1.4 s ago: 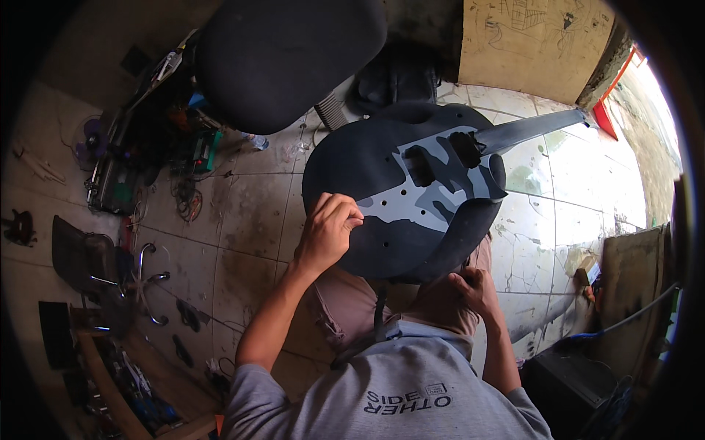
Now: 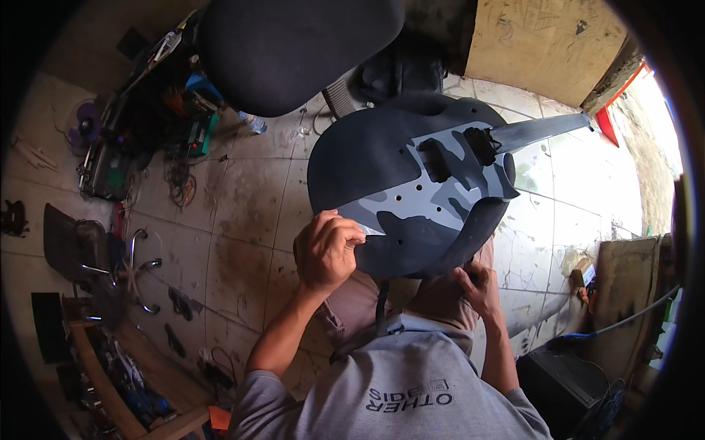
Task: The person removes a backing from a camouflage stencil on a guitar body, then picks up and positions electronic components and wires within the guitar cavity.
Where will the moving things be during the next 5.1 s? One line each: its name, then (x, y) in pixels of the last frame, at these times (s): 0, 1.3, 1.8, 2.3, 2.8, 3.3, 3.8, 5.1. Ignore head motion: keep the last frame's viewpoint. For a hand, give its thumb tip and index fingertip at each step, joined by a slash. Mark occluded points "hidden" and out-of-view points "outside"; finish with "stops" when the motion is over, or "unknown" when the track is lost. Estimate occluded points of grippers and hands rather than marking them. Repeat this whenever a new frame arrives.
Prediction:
long dark stencil strip with white underside: (368, 230) (362, 243) (341, 283) (355, 278) (366, 274) (370, 243) (369, 253) (330, 253)
small dark stencil piece: (380, 244) (380, 244) (380, 244) (380, 244) (382, 275) (385, 269) (383, 271) (364, 273)
left hand: (355, 230)/(355, 235) (351, 248)/(353, 253) (324, 269)/(325, 275) (375, 263)/(378, 241) (355, 270)/(359, 269) (380, 273)/(383, 253) (365, 268)/(370, 267) (331, 287)/(340, 260)
right hand: (454, 271)/(464, 278) (425, 253)/(420, 222) (423, 254)/(418, 224) (420, 252)/(418, 221) (417, 252)/(414, 220) (422, 254)/(420, 223) (420, 254)/(419, 225) (387, 286)/(386, 278)

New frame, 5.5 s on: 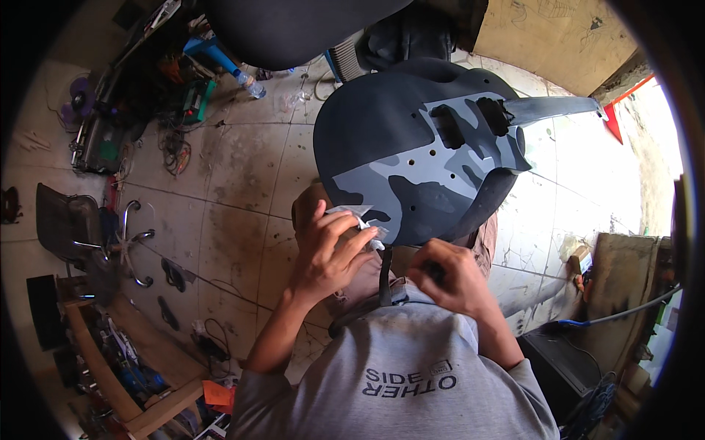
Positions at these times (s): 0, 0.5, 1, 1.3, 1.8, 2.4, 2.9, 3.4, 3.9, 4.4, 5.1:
long dark stencil strip with white underside: (348, 212) (355, 215) (336, 213) (435, 267) hidden hidden hidden hidden hidden hidden hidden
small dark stencil piece: (373, 240) (364, 231) (359, 221) (437, 269) hidden hidden hidden hidden hidden hidden hidden
crumpled wad of dark stencil scraps: (434, 271) (440, 268) (436, 248) (441, 268) (450, 282) (477, 268) (474, 269) (473, 269) stops
left hand: (363, 247)/(374, 231) (354, 224)/(361, 225) (348, 241)/(347, 221) (419, 299)/(428, 281) (417, 310)/(426, 302) (404, 226)/(403, 206) (402, 217)/(405, 204) (402, 216)/(407, 201) (398, 220)/(398, 203) (403, 222)/(407, 207) (402, 225)/(406, 212)
right hand: (413, 275)/(422, 269) (413, 269)/(427, 266) (419, 251)/(418, 241) (419, 273)/(417, 251) (448, 261)/(457, 265) (467, 250)/(465, 251) (461, 251)/(462, 257) (457, 254)/(461, 259) (455, 256)/(460, 259) stops

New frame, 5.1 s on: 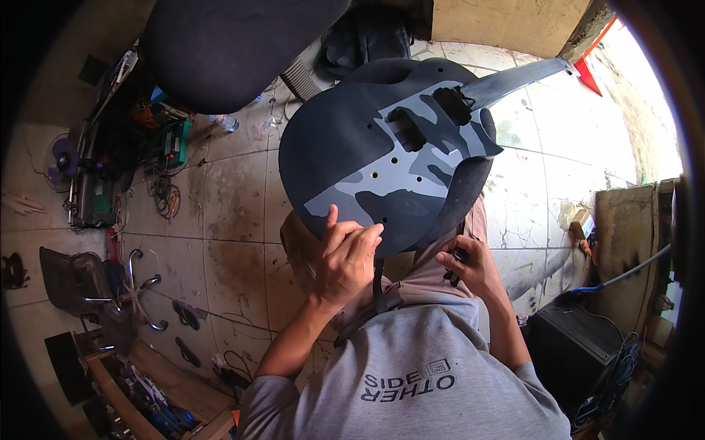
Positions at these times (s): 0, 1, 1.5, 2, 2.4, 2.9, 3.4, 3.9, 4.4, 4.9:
camouflage-painted guitar body: (388, 161) (388, 161) (388, 161) (388, 161) (388, 161) (388, 161) (388, 161) (388, 161) (388, 159) (393, 175)
crumpled wad of dark stencil scraps: (456, 265) (455, 266) (457, 266) (430, 282) (434, 293) (479, 264) (484, 245) (510, 238) (521, 243) (533, 221)
left hand: (378, 237)/(379, 224) (378, 239)/(373, 227) (368, 241)/(374, 240) (401, 284)/(391, 281) (418, 303)/(428, 287) (394, 268)/(374, 223) (382, 277)/(365, 258) (355, 259)/(350, 244) (318, 230)/(317, 215) (372, 270)/(355, 243)
right hand: (436, 257)/(443, 256) (435, 259)/(442, 257) (437, 257)/(445, 257) (431, 277)/(419, 271) (427, 290)/(420, 282) (483, 227)/(477, 256) (492, 223)/(486, 237) (515, 218)/(512, 221) (526, 223)/(529, 229) (532, 196)/(530, 205)

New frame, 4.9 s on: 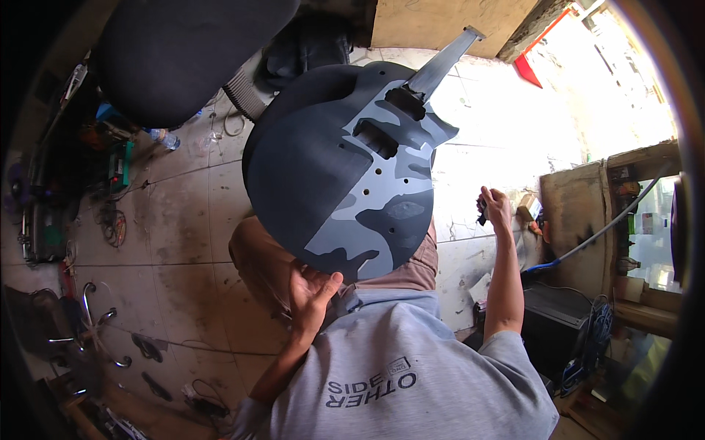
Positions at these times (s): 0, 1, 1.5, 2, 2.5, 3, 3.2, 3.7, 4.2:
crumpled wad of dark stencil scraps: (484, 211) (467, 209) (457, 208) stops
right hand: (480, 188)/(479, 197) (398, 218)/(399, 206) (395, 218)/(400, 215) (415, 209)/(410, 201) (397, 220)/(398, 217) (398, 212)/(404, 208) (401, 210)/(407, 207) (402, 216)/(413, 211) (406, 214)/(418, 215)

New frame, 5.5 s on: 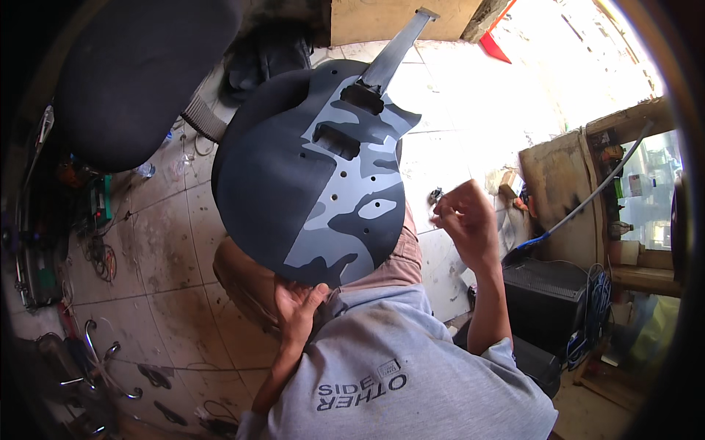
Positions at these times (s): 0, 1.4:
right hand: (442, 206)/(440, 207) (387, 241)/(386, 235)

